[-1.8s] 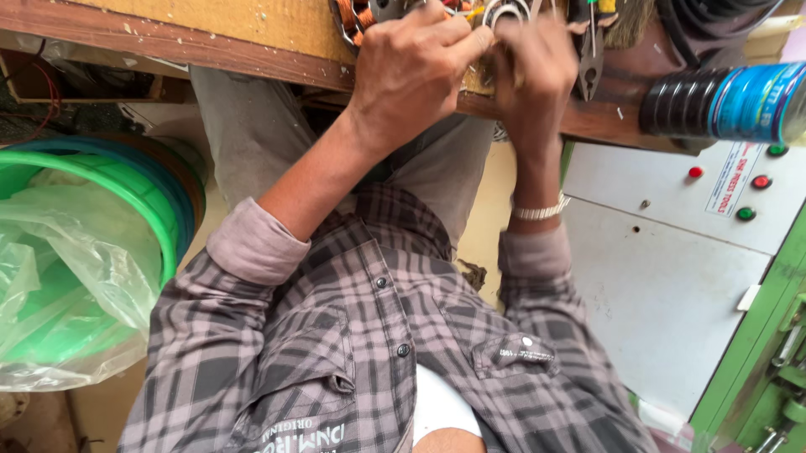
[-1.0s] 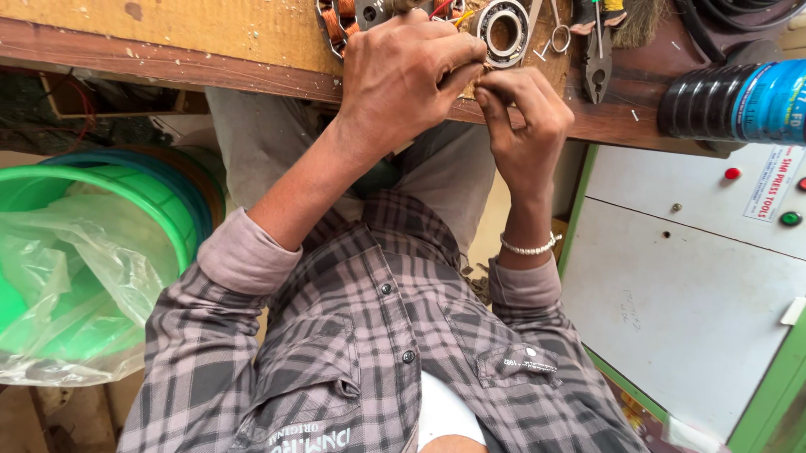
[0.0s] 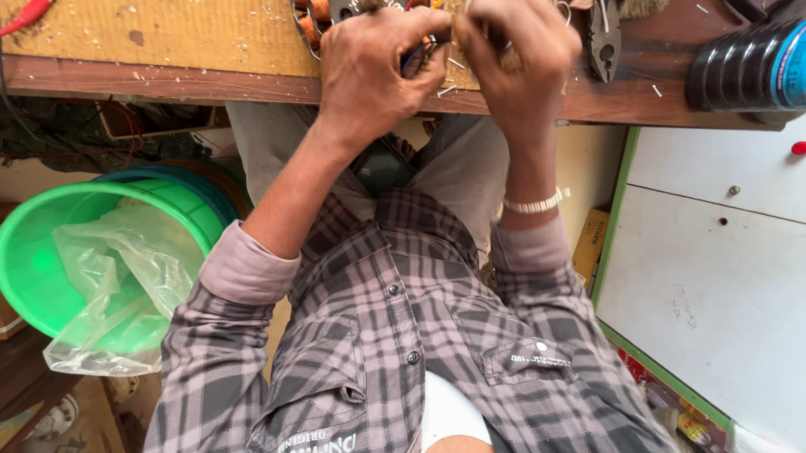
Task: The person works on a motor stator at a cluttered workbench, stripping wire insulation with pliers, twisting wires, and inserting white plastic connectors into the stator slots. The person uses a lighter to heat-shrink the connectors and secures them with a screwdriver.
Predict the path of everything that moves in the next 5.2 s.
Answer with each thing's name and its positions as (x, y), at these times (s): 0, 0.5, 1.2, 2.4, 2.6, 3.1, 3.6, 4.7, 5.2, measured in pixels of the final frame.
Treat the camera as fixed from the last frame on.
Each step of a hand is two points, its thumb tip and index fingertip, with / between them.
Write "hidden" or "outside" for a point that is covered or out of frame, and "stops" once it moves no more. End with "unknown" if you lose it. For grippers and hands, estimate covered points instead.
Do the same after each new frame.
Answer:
copper-wound motor stator with lead wires: (343, 11) (333, 15) (353, 5) (347, 11) (349, 9) outside outside (406, 2) outside
steel scissors: hidden hidden hidden hidden hidden (547, 10) (582, 19) (372, 156) (446, 159)
left hand: (447, 41)/(444, 23) (449, 36)/(448, 12) (458, 39)/(456, 20) (451, 28)/(454, 14) (449, 35)/(452, 17) (451, 42)/(449, 29) (449, 20)/(451, 1) (391, 148)/(400, 120) (458, 47)/(461, 7)
right hand: (463, 23)/(472, 21) (457, 27)/(463, 19) (472, 3)/(483, 2) (468, 16)/(474, 9) (472, 29)/(481, 23) (561, 14)/(563, 13) (614, 7)/outside (438, 195)/(432, 166) (442, 223)/(435, 184)

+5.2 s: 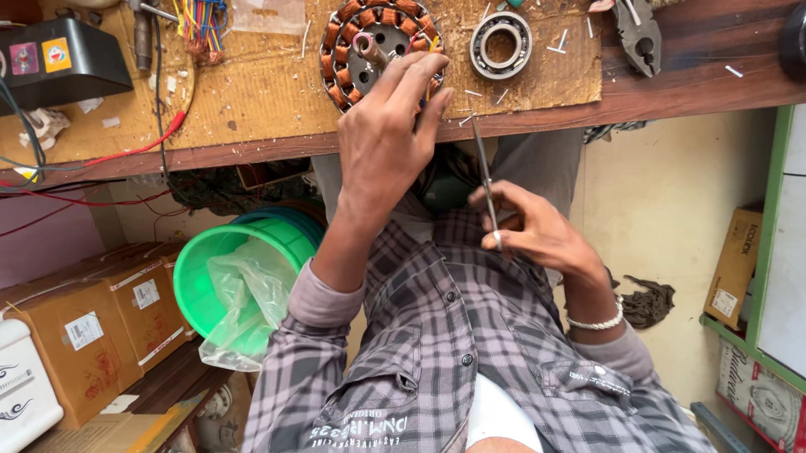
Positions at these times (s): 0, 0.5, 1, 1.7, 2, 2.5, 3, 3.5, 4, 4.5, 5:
steel scissors: (485, 180) (459, 123) (462, 114) (561, 74) (573, 17) (589, 80) (477, 100) (477, 97) (486, 102) (476, 97) (470, 91)
left hand: (446, 91)/(439, 61) (436, 91)/(438, 76) (438, 94)/(443, 73) (444, 86)/(437, 72) (440, 66)/(432, 52) (448, 52)/(442, 31) (444, 71)/(447, 52) (447, 71)/(442, 66) (448, 74)/(446, 52) stops
right hand: (483, 240)/(477, 204) (448, 197)/(463, 148) (453, 196)/(472, 149) (544, 148)/(565, 111) (594, 66)/(623, 28) (535, 153)/(543, 117) (474, 190)/(497, 149) (473, 188)/(499, 156) (491, 195)/(503, 165) (471, 191)/(481, 150) (464, 187)/(479, 150)

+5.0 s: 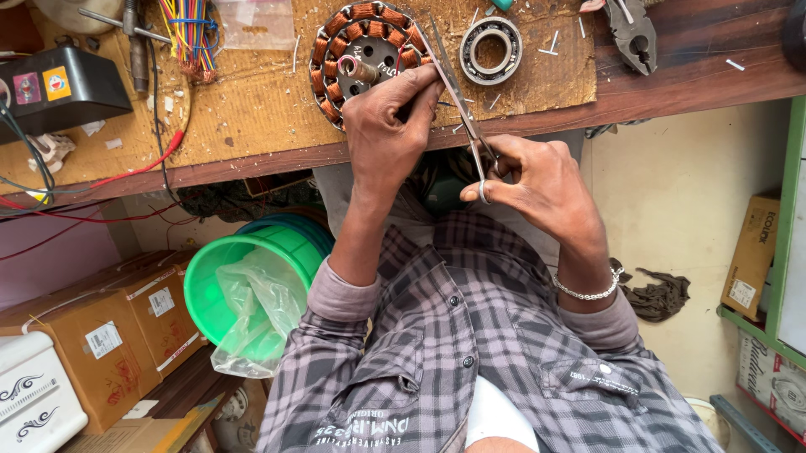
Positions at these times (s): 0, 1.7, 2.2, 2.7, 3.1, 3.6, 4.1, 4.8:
copper-wound motor stator with lead wires: (369, 63) (369, 66) (348, 90) (369, 64) (357, 82) (353, 61) stops
steel scissors: (461, 111) (452, 105) (539, 40) outside stops
left hand: (439, 83)/(439, 62) (419, 74)/(410, 58) (360, 130)/(342, 109) (384, 189)/(371, 175) (316, 163)/(282, 155) (311, 156)/(292, 147) (311, 158)/(298, 136) (302, 155)/(304, 167)
right hand: (465, 197)/(481, 158) (455, 194)/(487, 169) (507, 122)/(542, 77) unknown

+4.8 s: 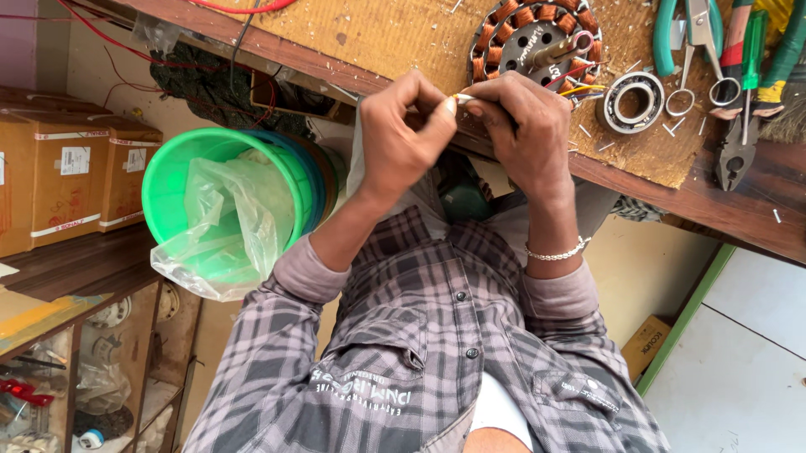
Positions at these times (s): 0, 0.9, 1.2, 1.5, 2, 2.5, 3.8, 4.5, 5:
copper-wound motor stator with lead wires: (535, 50) (533, 51) (536, 55) (531, 57) (528, 57) (537, 49) (552, 82) stops
thin black test lead: (234, 57) (234, 57) (234, 57) (234, 57) (234, 57) (234, 57) (340, 183) (468, 210) (442, 196)
left hand: (446, 99)/(438, 110) (445, 95)/(455, 103) (466, 94)/(445, 115) (448, 85)/(447, 95) (457, 106)/(453, 113) (455, 112)/(456, 115) (312, 164)/(338, 152) (173, 50)/(172, 34) unknown
right hand: (468, 99)/(474, 92) (482, 115)/(489, 108) (486, 108)/(489, 100) (469, 115)/(475, 101) (464, 101)/(476, 97) (468, 117)/(471, 99) (448, 168)/(403, 154) (574, 194)/(573, 188) (583, 203)/(577, 188)

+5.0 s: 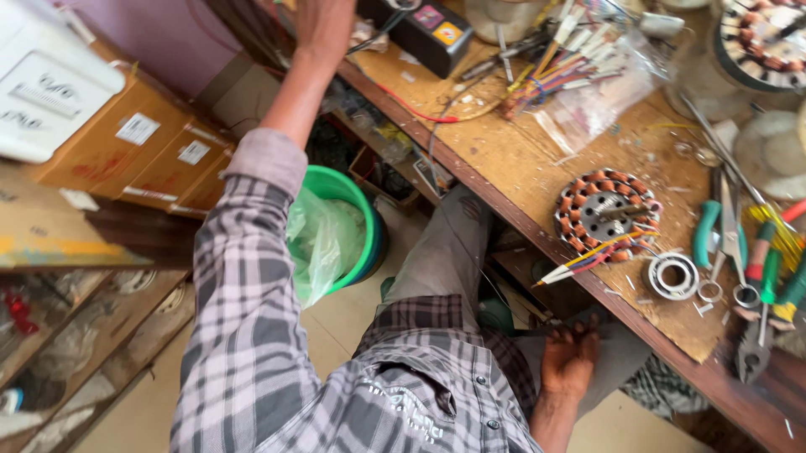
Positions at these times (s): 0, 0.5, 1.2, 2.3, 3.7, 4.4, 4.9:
copper-wound motor stator with lead wires: (607, 216) (607, 216) (607, 216) (607, 216) (597, 203) (610, 199) (600, 195)
thin black test lead: (479, 271) (474, 261) (474, 243) (467, 230) (450, 219) (463, 204) (451, 200)
right hand: (595, 331)/(594, 316) (612, 367)/(619, 356) (515, 307)/(526, 307) (497, 280)/(508, 280) (537, 236)/(547, 230) (540, 228)/(549, 222) (537, 224)/(542, 222)

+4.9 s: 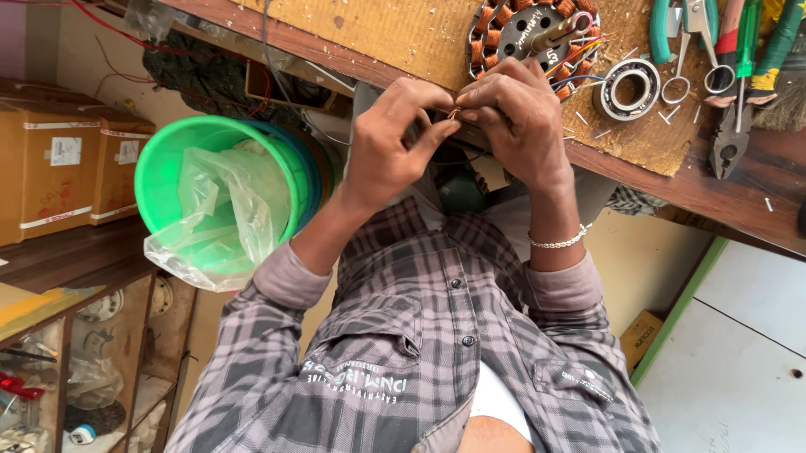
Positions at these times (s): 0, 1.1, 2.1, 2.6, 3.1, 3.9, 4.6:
copper-wound motor stator with lead wires: (534, 35) (554, 36) (550, 43) (561, 37) (549, 49) (557, 51) (566, 36)
thin black test lead: (334, 138) (325, 130) (372, 148) (399, 148) (379, 158) (381, 163) (374, 131)
red and yellow test lead with clip: hidden hidden (269, 6) (269, 6) (269, 6) (269, 6) outside
left hand: (450, 119)/(444, 100) (464, 116)/(459, 101) (117, 67)/(146, 85) outside (37, 7)/(67, 15) outside/(15, 28) outside
right hand: (470, 108)/(475, 104) (477, 116)/(486, 108) (473, 134)/(485, 109) (476, 115)/(483, 111) (488, 112)/(492, 114) (506, 107)/(511, 111) (498, 91)/(506, 99)

